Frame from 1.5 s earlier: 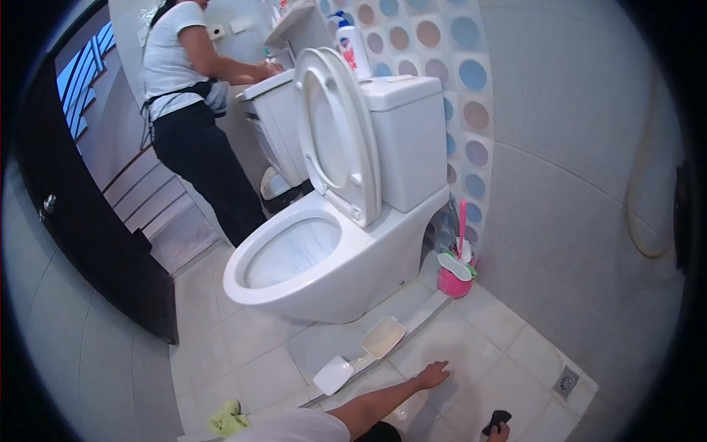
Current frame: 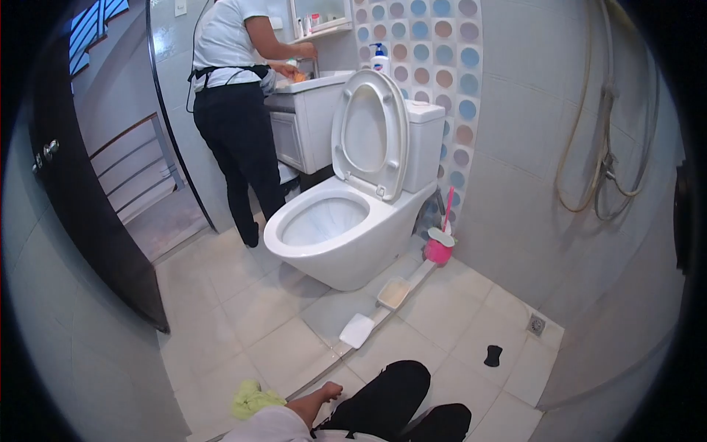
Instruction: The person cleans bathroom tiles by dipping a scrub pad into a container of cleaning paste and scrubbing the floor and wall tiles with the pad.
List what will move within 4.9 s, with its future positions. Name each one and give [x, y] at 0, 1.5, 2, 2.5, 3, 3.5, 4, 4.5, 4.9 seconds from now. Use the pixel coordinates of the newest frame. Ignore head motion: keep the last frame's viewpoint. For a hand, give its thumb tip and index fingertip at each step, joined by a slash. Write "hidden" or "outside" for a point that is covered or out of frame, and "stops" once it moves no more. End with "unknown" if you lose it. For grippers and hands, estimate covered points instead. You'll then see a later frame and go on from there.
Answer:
black scrub pad: [493, 356] [493, 356] [493, 356] [496, 344] [517, 334] [522, 306] [524, 315] [528, 310] [536, 314]

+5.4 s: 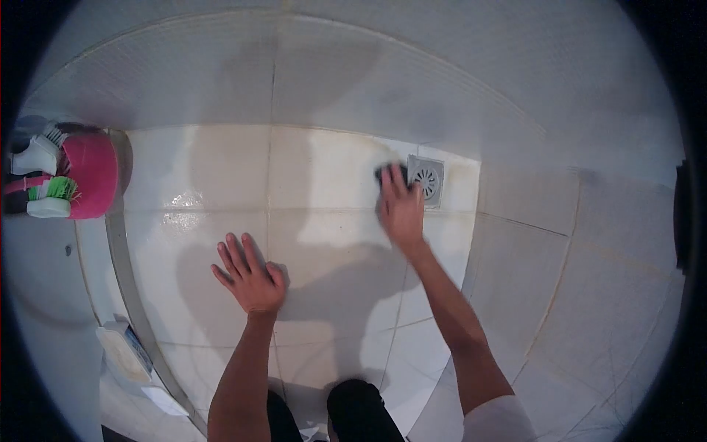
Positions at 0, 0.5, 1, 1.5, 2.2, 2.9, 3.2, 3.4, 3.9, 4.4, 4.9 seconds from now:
black scrub pad: [391, 177] [393, 150] [248, 197] [320, 212] [423, 164] [472, 171] [513, 173] [484, 172] [644, 233] [612, 216] [569, 221]
right hand: [387, 197]/[387, 172] [385, 173]/[388, 146] [249, 227]/[240, 198] [314, 235]/[314, 210] [412, 179]/[421, 160] [463, 182]/[470, 167] [503, 192]/[505, 182] [480, 183]/[482, 178] [626, 238]/[641, 218] [601, 234]/[616, 210] [561, 238]/[570, 215]

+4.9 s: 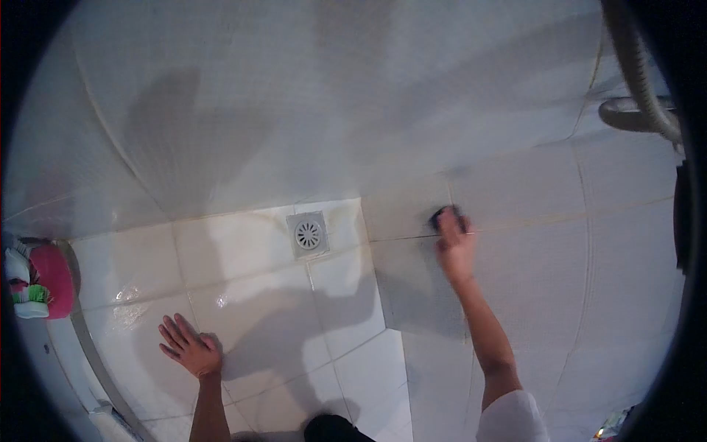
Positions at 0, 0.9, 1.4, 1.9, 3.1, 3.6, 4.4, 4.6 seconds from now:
black scrub pad: [447, 220] [430, 167] [375, 174] [300, 189] [393, 144] [316, 175] [296, 195] [381, 183]
right hand: [444, 237]/[444, 215] [407, 168]/[425, 156] [373, 170]/[384, 163] [272, 206]/[309, 167] [353, 163]/[405, 127] [297, 207]/[324, 168] [274, 217]/[312, 177] [372, 188]/[390, 173]

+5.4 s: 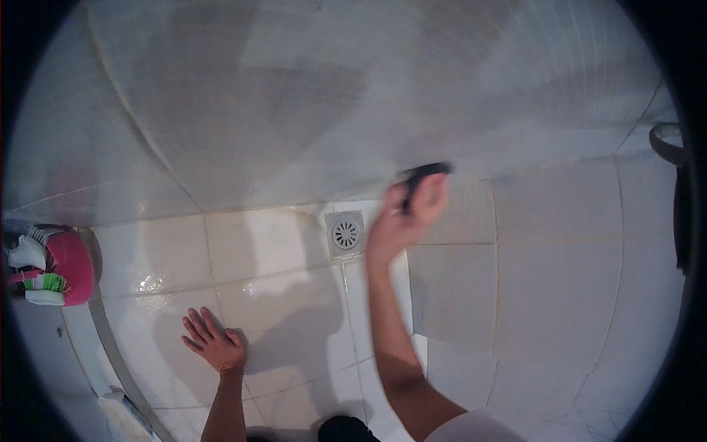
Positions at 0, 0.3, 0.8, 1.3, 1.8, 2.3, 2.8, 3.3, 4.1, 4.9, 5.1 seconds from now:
black scrub pad: [422, 180] [349, 224] [313, 218] [327, 213] [320, 238] [327, 257] [322, 223] [282, 212] [322, 259] [335, 219] [317, 276]
right hand: [400, 185]/[437, 169] [335, 235]/[343, 221] [318, 234]/[314, 217] [327, 229]/[321, 209] [318, 253]/[317, 233] [325, 266]/[324, 246] [323, 237]/[319, 216] [277, 221]/[277, 212] [322, 275]/[316, 258] [327, 235]/[331, 219] [318, 291]/[312, 275]

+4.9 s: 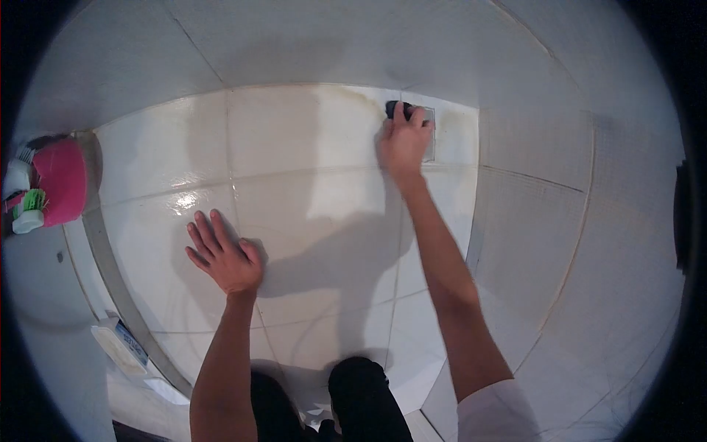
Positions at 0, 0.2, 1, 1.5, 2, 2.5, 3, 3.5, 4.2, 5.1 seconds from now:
black scrub pad: [401, 112] [368, 181] [417, 175] [400, 180] [429, 185] [402, 110] [410, 104] [261, 273] [193, 223] [145, 284]
right hand: [388, 131]/[395, 110] [366, 201]/[362, 179] [406, 186]/[415, 162] [393, 193]/[398, 178] [413, 186]/[428, 173] [392, 121]/[401, 103] [402, 114]/[408, 96] [270, 282]/[246, 267] [202, 233]/[192, 225] [159, 298]/[142, 287]

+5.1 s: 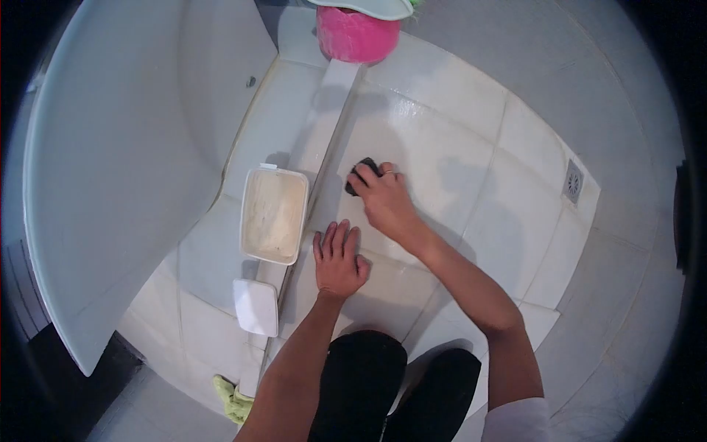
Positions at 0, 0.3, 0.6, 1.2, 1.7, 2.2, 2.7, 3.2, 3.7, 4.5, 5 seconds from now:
black scrub pad: [362, 176] [345, 130] [259, 209] [267, 226] [429, 156] [423, 59] [410, 45] [464, 107] [448, 17] [444, 19] [446, 9]
right hand: [368, 199]/[354, 177] [341, 141]/[341, 122] [284, 219]/[268, 211] [276, 244]/[274, 237] [449, 147]/[432, 129] [445, 60]/[427, 44] [432, 44]/[413, 31] [468, 106]/[470, 95] [455, 41]/[445, 25] [440, 46]/[433, 25] [443, 38]/[429, 10]

